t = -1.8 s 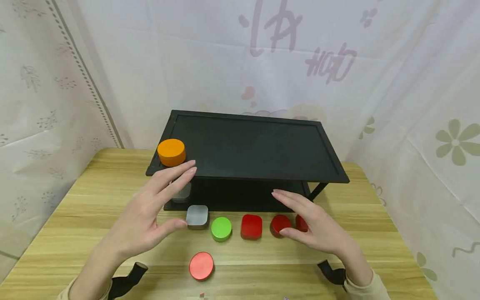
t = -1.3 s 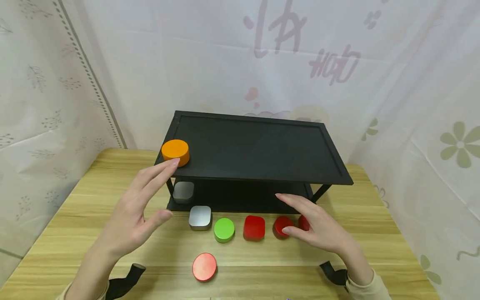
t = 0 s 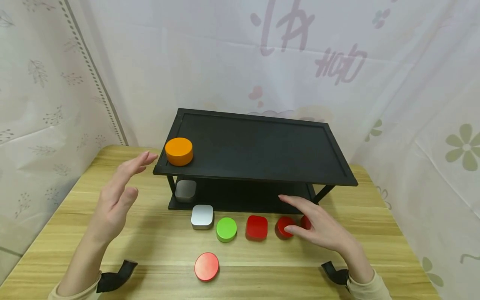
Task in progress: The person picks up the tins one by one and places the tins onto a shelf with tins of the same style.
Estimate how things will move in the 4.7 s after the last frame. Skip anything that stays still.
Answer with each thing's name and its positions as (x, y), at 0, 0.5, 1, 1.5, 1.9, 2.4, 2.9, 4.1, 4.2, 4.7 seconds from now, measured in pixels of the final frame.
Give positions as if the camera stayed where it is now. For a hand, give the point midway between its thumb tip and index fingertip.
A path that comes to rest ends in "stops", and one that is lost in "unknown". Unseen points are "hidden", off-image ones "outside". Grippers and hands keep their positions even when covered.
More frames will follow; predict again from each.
left hand: (134, 169) (134, 160) (139, 161) (148, 162) (150, 163) (153, 162) stops

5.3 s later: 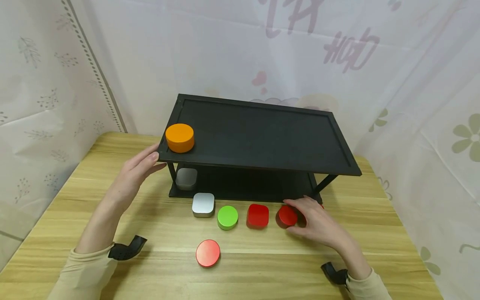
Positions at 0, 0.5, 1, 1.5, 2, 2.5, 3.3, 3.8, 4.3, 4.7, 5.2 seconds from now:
round red tin: (287, 217) (287, 217) (287, 216) (288, 215) (288, 214) (287, 211) (285, 206) (282, 199) (277, 187) (273, 180) (266, 171)
right hand: (281, 218) (280, 219) (280, 219) (282, 217) (282, 215) (280, 213) (278, 209) (275, 200) (270, 189) (266, 181) (257, 173)

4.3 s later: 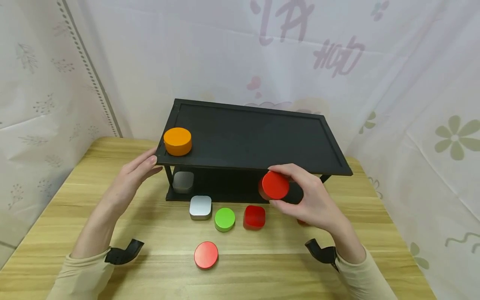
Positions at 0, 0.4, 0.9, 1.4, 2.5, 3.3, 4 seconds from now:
round red tin: (274, 186) (269, 179) (262, 170) (249, 160) (232, 146) (223, 143) (222, 145)
right hand: (266, 188) (262, 181) (254, 173) (240, 160) (223, 144) (214, 141) (214, 143)

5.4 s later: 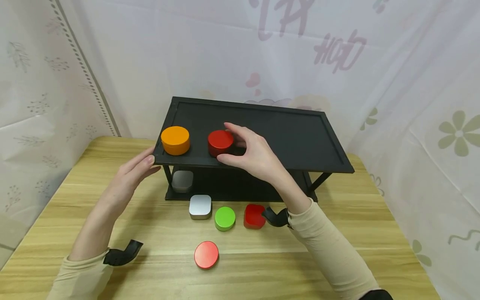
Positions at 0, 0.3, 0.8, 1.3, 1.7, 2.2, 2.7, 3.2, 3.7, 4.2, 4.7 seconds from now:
right hand: (215, 141) (217, 143) (226, 148) (231, 158) (232, 166) (234, 175) (222, 191) (211, 209) (206, 217) (204, 222) (203, 228)

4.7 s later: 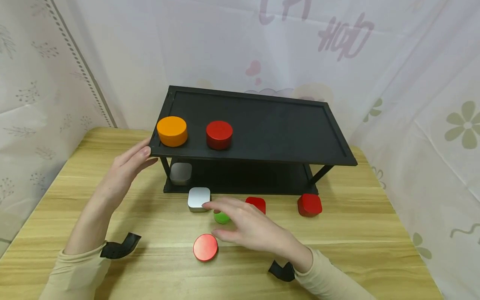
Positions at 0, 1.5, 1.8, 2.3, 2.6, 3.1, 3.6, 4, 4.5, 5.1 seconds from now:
round red tin: (205, 247) (205, 247) (205, 247) (205, 248) (205, 249) (204, 246) (202, 244) (202, 240) (202, 233) (202, 224)
right hand: (201, 222) (196, 247) (196, 249) (196, 251) (196, 252) (196, 249) (194, 246) (192, 243) (192, 236) (193, 227)

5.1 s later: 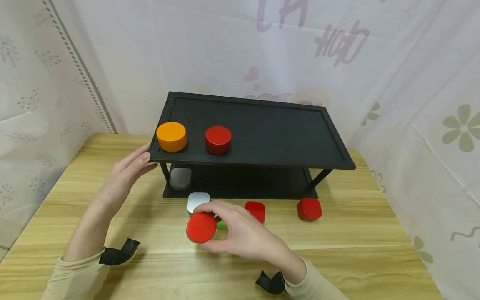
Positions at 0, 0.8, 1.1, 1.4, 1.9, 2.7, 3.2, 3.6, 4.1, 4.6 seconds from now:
round red tin: (201, 227) (212, 209) (221, 200) (226, 192) (238, 182) (257, 165) (264, 155) (266, 151) (267, 144) (266, 143)
right hand: (192, 231) (202, 212) (210, 202) (216, 195) (228, 184) (248, 166) (255, 154) (257, 149) (258, 142) (257, 141)

